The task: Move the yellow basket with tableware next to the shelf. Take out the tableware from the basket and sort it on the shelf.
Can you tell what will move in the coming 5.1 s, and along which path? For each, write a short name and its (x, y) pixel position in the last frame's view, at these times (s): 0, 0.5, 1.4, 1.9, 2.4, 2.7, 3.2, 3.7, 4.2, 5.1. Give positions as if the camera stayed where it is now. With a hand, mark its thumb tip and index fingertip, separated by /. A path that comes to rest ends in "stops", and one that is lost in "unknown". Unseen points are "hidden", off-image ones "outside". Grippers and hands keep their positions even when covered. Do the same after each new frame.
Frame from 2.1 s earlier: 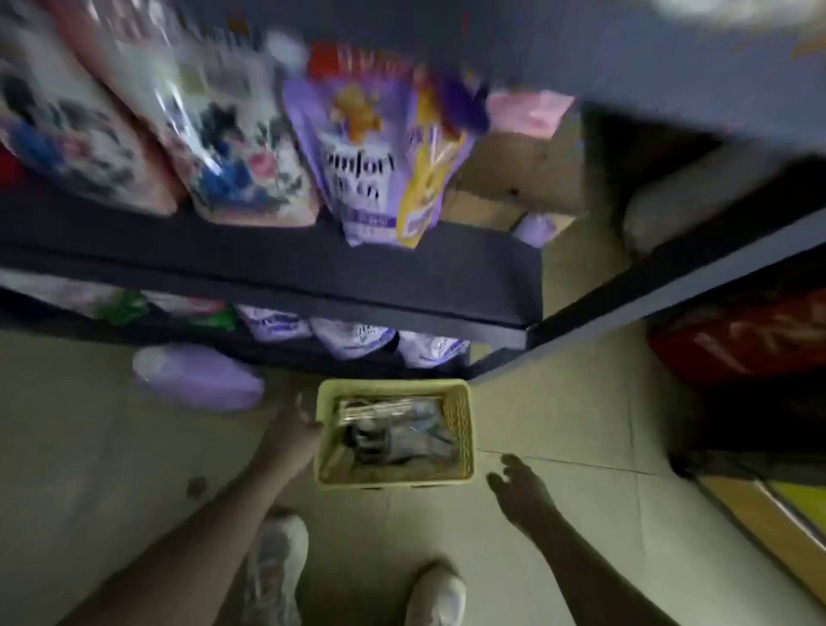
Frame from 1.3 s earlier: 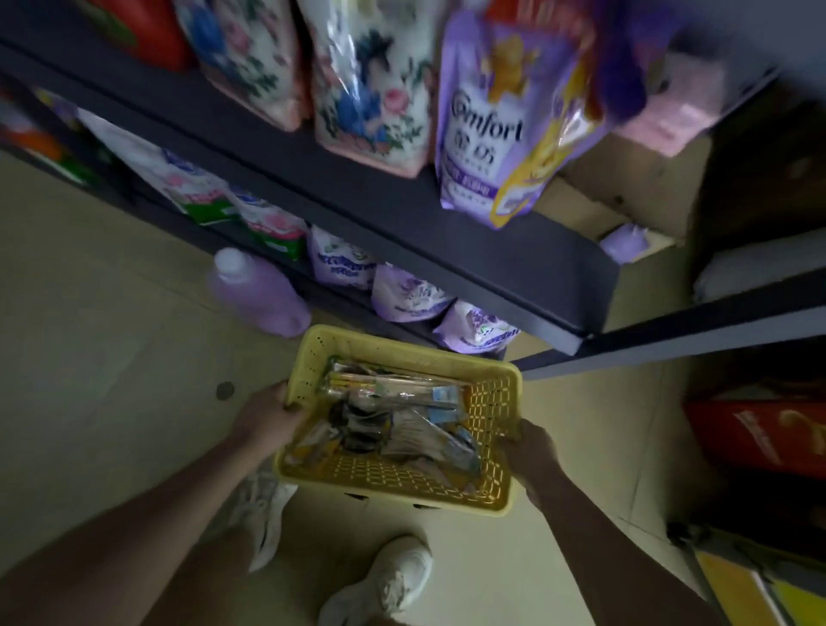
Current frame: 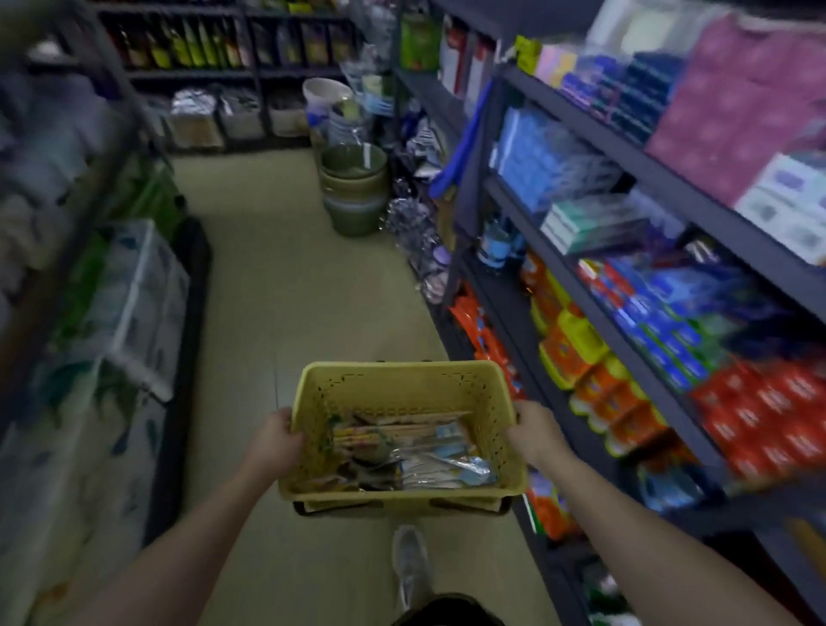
yellow plastic basket: (404, 435) (324, 233) (303, 94) (313, 91) (356, 129) (348, 141) (357, 152) stops
chopstick pack with green top: hidden hidden hidden hidden hidden hidden hidden hidden (356, 154) (361, 131)
left hand: (304, 430)/(309, 419) (256, 236)/(255, 234) (264, 90)/(263, 91) (289, 73)/(290, 73) (345, 105)/(348, 109) (341, 122)/(344, 126) (350, 130)/(355, 132) (352, 138)/(356, 141) (348, 144)/(349, 150) (346, 131)/(357, 128)
right hand: (505, 430)/(502, 435) (381, 221)/(385, 219) (341, 97)/(342, 94) (338, 101)/(338, 104) (369, 147)/(365, 144) (359, 150)/(360, 153) (350, 155)/(358, 160) (358, 176)/(367, 177) (355, 156)/(364, 159) (346, 173)/(356, 178)

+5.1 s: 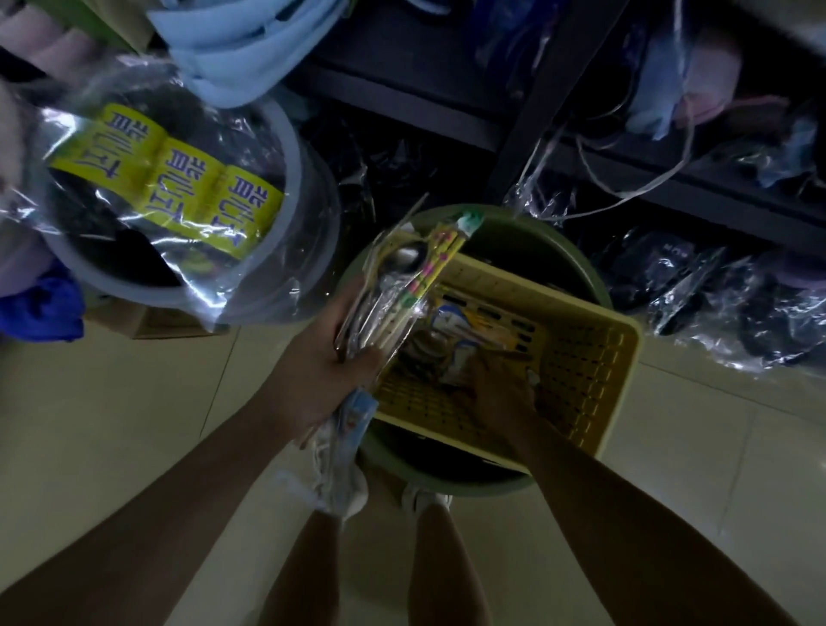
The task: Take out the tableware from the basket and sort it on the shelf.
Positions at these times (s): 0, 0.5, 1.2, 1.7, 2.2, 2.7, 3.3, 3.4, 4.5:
long spoon in sleeve with blue tag: (338, 413) (348, 435) hidden hidden hidden hidden hidden hidden hidden
left hand: (385, 347)/(372, 272) (377, 360)/(362, 293) unknown
right hand: (459, 387)/(468, 353) (460, 373)/(450, 347) unknown

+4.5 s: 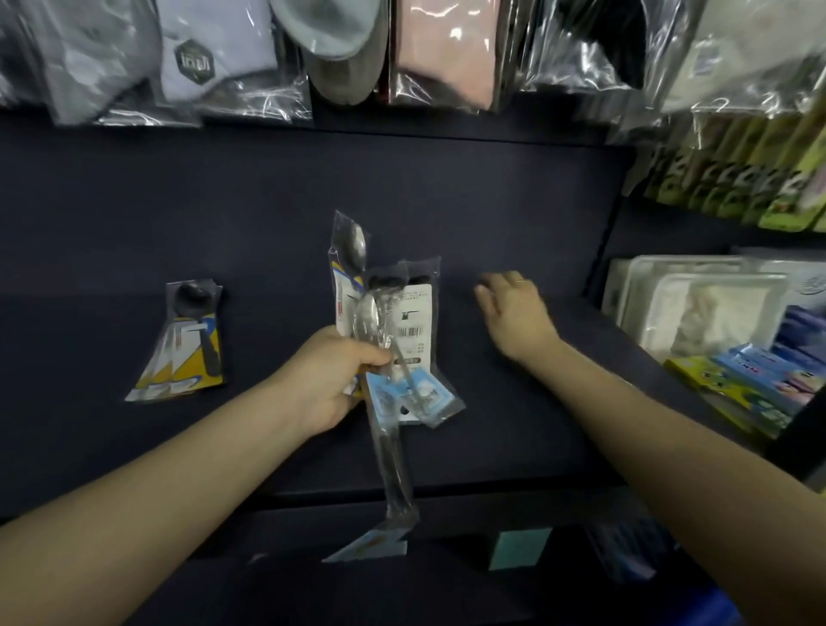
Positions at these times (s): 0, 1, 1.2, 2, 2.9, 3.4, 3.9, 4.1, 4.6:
long spoon in sleeve with blue tag: (390, 445) (109, 437) (158, 409) (172, 406) (365, 361) (316, 331) (272, 370) (272, 370) hidden
small spoon packs with blue tags: (407, 368) (314, 348) (267, 378) (263, 359) (338, 358) (326, 354) (284, 367) (284, 367) hidden
yellow-carded spoon pack: (346, 278) (92, 299) (119, 290) (92, 295) (220, 321) (148, 332) (104, 352) (104, 352) hidden
spoon pack with white card back: (413, 329) (282, 341) (231, 362) (165, 366) (165, 366) (165, 366) (165, 366) (165, 366) hidden
left hand: (390, 361)/(402, 338) (134, 350)/(120, 345) (143, 348)/(156, 336) (163, 330)/(164, 316) (271, 369)/(251, 325) (143, 361)/(137, 326) outside outside outside
right hand: (479, 288)/(484, 292) (274, 328)/(300, 328) (265, 358)/(241, 350) (227, 285)/(225, 290) (320, 326)/(334, 296) (308, 332)/(317, 303) (113, 407)/(149, 377) outside outside

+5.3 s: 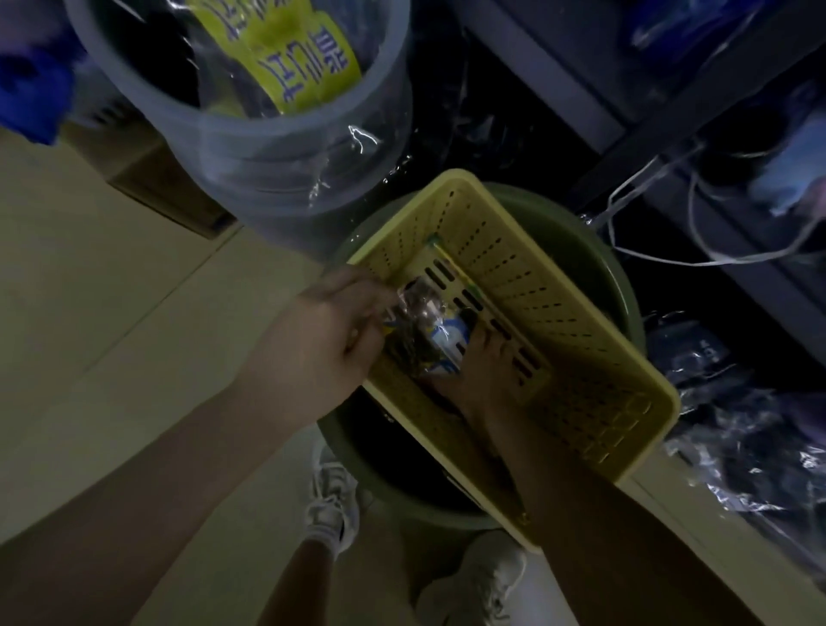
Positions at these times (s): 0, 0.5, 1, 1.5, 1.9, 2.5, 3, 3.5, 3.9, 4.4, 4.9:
bunch of yellow-carded spoon packs: (432, 333) (445, 350) (427, 384) (338, 382) (344, 380) (366, 446) hidden hidden hidden hidden hidden
left hand: (381, 319)/(400, 308) (402, 334)/(423, 318) (434, 331)/(441, 324) (352, 346)/(343, 328) (367, 343)/(343, 321) (401, 380)/(367, 348) unknown
right hand: (421, 374)/(478, 319) (457, 369)/(464, 335) (439, 320)/(426, 339) (424, 377)/(469, 360) (417, 371)/(430, 379) (552, 449)/(565, 467) unknown

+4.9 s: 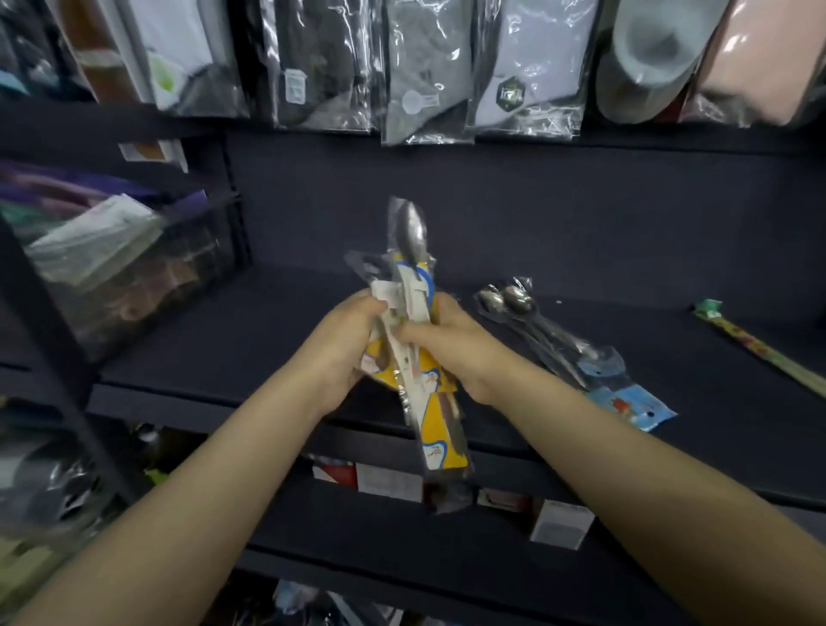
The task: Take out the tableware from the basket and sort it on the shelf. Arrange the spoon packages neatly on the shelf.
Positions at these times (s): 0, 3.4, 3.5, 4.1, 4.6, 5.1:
chopstick pack with green top: hidden hidden outside (156, 607) (511, 478) (705, 335)
bunch of yellow-carded spoon packs: (394, 342) hidden hidden hidden (385, 313) (385, 313)
yellow-carded long spoon pack: (423, 348) outside outside outside (398, 377) (455, 359)
left hand: (397, 309)/(423, 305) outside outside outside (421, 400)/(403, 391) (503, 323)/(507, 306)

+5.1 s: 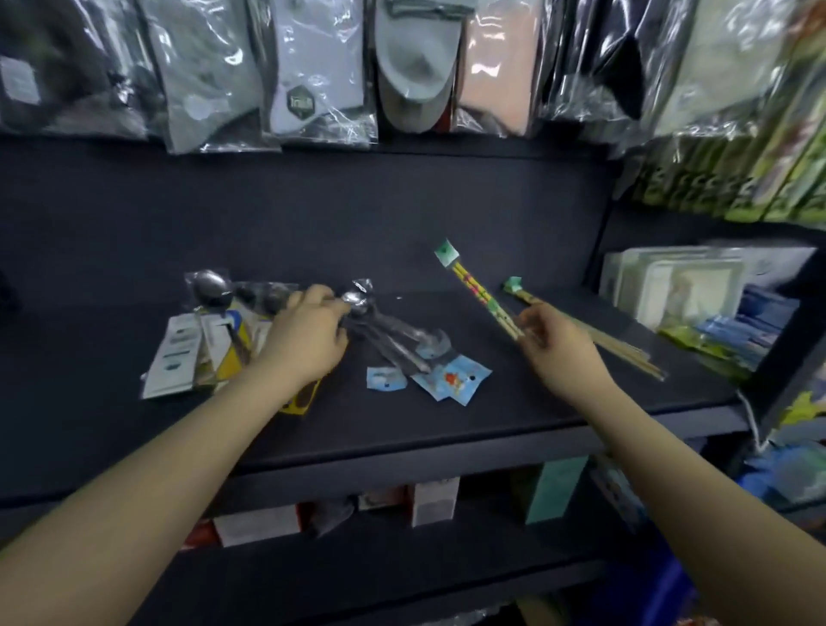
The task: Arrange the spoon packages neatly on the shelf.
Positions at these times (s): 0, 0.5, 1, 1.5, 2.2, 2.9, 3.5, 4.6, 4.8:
chopstick pack with green top: (493, 307) (588, 338) (545, 326) hidden hidden hidden hidden hidden hidden
bunch of yellow-carded spoon packs: (206, 342) (206, 342) (232, 349) (221, 355) stops
yellow-carded soup spoon pack: (172, 358) (172, 358) (172, 358) (131, 328) outside outside (56, 375) (23, 321) (22, 323)
left hand: (340, 328)/(343, 310) (435, 349)/(445, 318) (225, 386)/(199, 350) (100, 369)/(124, 336) outside outside outside (40, 327)/(58, 332) (61, 316)/(74, 303)
right hand: (522, 333)/(517, 322) (521, 317)/(520, 304) (244, 366)/(221, 302) (199, 334)/(195, 310) (47, 294)/(80, 287) (39, 276)/(51, 275) (104, 312)/(100, 306) (158, 350)/(184, 326) (145, 289)/(160, 284)

